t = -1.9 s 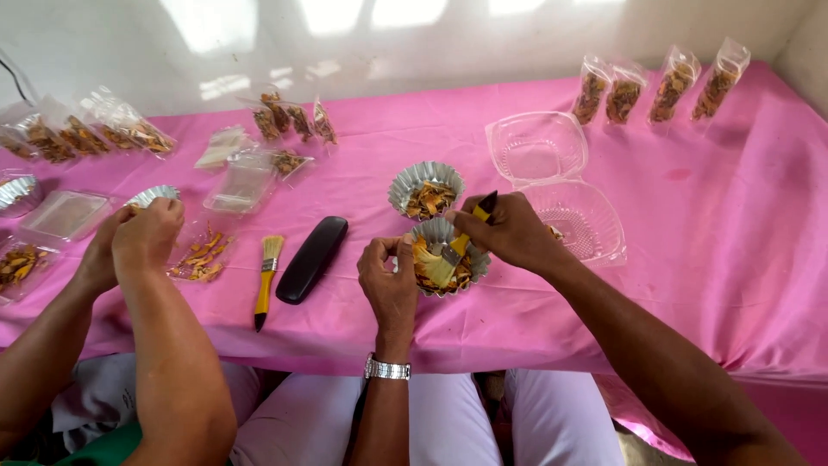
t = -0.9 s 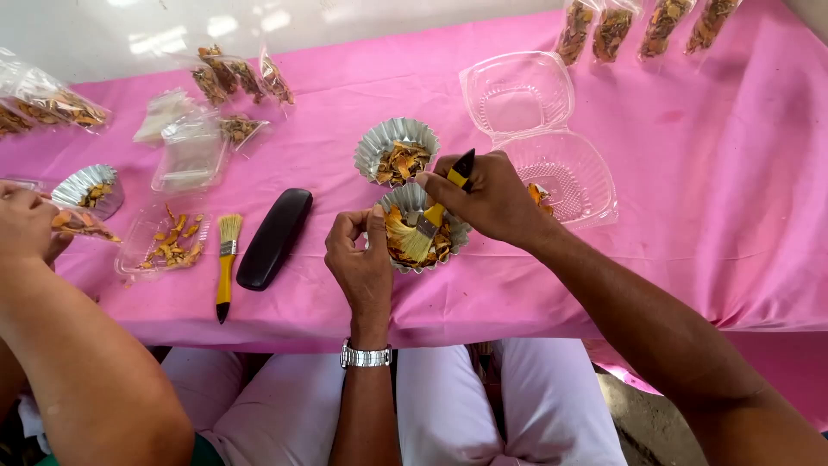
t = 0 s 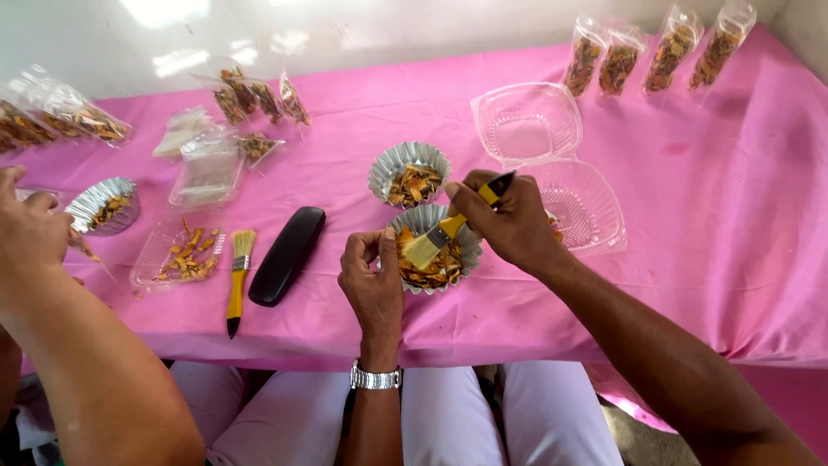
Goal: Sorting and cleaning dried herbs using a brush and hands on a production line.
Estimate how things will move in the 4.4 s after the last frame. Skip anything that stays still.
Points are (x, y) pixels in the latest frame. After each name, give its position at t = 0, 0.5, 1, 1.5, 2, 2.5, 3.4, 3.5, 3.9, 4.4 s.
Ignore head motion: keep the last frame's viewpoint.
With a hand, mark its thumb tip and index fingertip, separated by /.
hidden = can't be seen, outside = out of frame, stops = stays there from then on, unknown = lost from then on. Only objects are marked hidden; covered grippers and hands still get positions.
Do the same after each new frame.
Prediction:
yellow-handled paintbrush: (454, 223) (453, 210) (450, 215) (452, 222) (448, 215) (452, 235) (446, 217) (451, 235) (455, 227) (462, 207)
right hand: (449, 189)/(453, 214) (457, 174)/(457, 200) (456, 182)/(456, 206) (452, 185)/(454, 210) (450, 187)/(452, 209) (442, 201)/(452, 230) (446, 194)/(448, 215) (446, 201)/(454, 228) (446, 191)/(459, 226) (465, 171)/(465, 204)

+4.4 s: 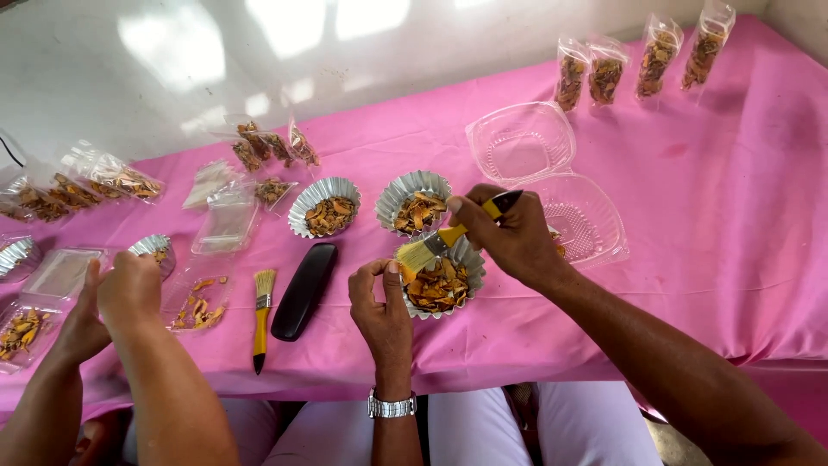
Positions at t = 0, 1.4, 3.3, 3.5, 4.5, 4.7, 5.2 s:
yellow-handled paintbrush: (454, 233) (461, 230) hidden (498, 209) (532, 158) (591, 119) (591, 128)
long orange dried herb slice: (408, 272) (414, 261) (412, 264) (414, 262) (421, 254) (478, 248) (553, 245)
left hand: (391, 265)/(393, 266) (403, 272)/(397, 268) (409, 271)/(406, 259) (404, 272)/(410, 268) (411, 272)/(411, 258) (468, 257)/(474, 246) (468, 243)/(476, 238)

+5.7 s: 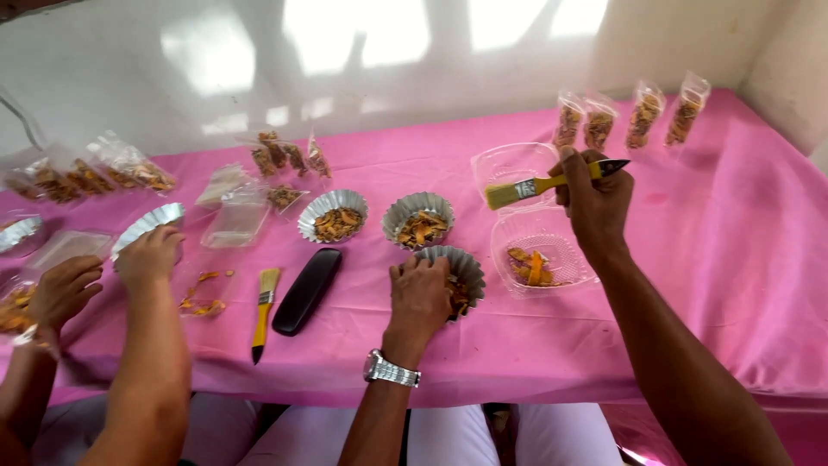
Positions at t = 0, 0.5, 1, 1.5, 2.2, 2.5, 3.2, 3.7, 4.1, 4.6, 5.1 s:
yellow-handled paintbrush: (551, 183) (551, 184) (548, 185) (551, 185) (547, 189) (545, 189) (544, 195) (540, 198) (532, 204) (488, 248) (479, 254)
black glasses case: (307, 291) (307, 291) (307, 291) (307, 291) (307, 291) (307, 291) (306, 295) (312, 312) stops
fluted metal tin of dried herbs: (419, 221) (419, 221) (419, 221) (420, 221) (404, 244) stops
left hand: (450, 293)/(445, 281) (441, 288)/(451, 289) (450, 292)/(448, 291) (436, 247)/(424, 256) (372, 247)/(368, 245) (354, 249)/(352, 231) (334, 271)/(311, 262) (371, 302)/(349, 280) (428, 320)/(429, 310) (426, 299)/(424, 297) (416, 287)/(422, 288)
right hand: (568, 151)/(556, 172) (568, 156)/(553, 174) (559, 152)/(548, 175) (563, 152)/(551, 175) (559, 157)/(547, 179) (558, 157)/(545, 179) (555, 159)/(544, 183) (551, 163)/(539, 187) (541, 170)/(530, 194) (493, 216)/(489, 236) (474, 226)/(475, 246)

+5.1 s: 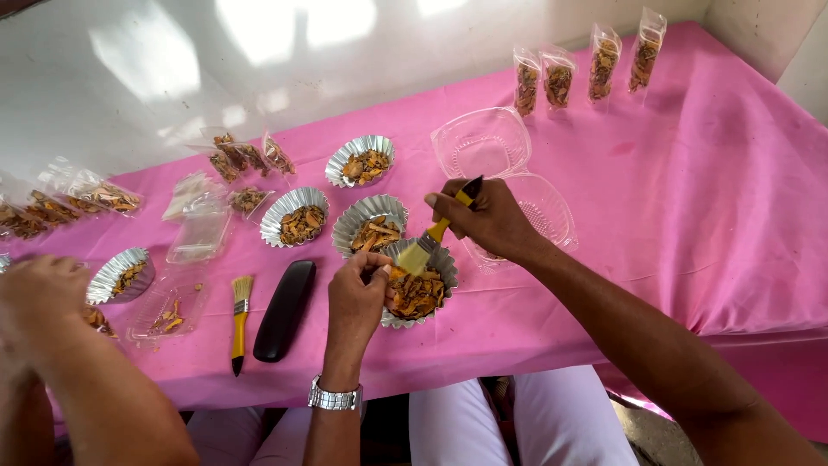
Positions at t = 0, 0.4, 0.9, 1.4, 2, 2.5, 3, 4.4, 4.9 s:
yellow-handled paintbrush: (439, 229) (431, 234) (433, 231) (439, 225) (434, 234) (422, 238) (427, 230) (433, 240) (427, 238)
left hand: (383, 270)/(391, 270) (384, 269)/(392, 268) (380, 269)/(390, 268) (387, 282)/(389, 271) (378, 287)/(380, 265) (381, 286)/(379, 262) (374, 289)/(373, 258) (372, 264)/(368, 263) (373, 265)/(370, 260)

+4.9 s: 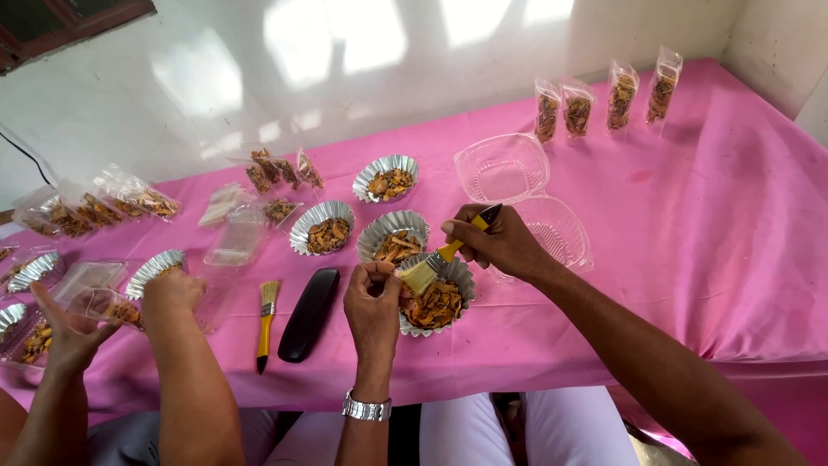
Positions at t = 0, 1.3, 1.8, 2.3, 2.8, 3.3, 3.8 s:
yellow-handled paintbrush: (448, 252) (525, 176) (516, 183) (496, 202) (455, 250) (459, 240) (467, 250)
small dried herb slice: (404, 285) (504, 252) hidden hidden hidden hidden hidden
small dried herb piece: hidden hidden hidden (433, 284) (408, 283) (418, 289) (418, 288)
left hand: (395, 276)/(393, 271) (490, 246)/(494, 240) (424, 294)/(426, 295) (428, 283)/(428, 289) (402, 274)/(407, 278) (401, 267)/(406, 275) (406, 263)/(411, 274)
right hand: (447, 223)/(450, 241) (542, 138)/(526, 164) (529, 148)/(516, 172) (501, 166)/(494, 192) (455, 220)/(459, 237) (457, 215)/(464, 241) (461, 222)/(469, 244)

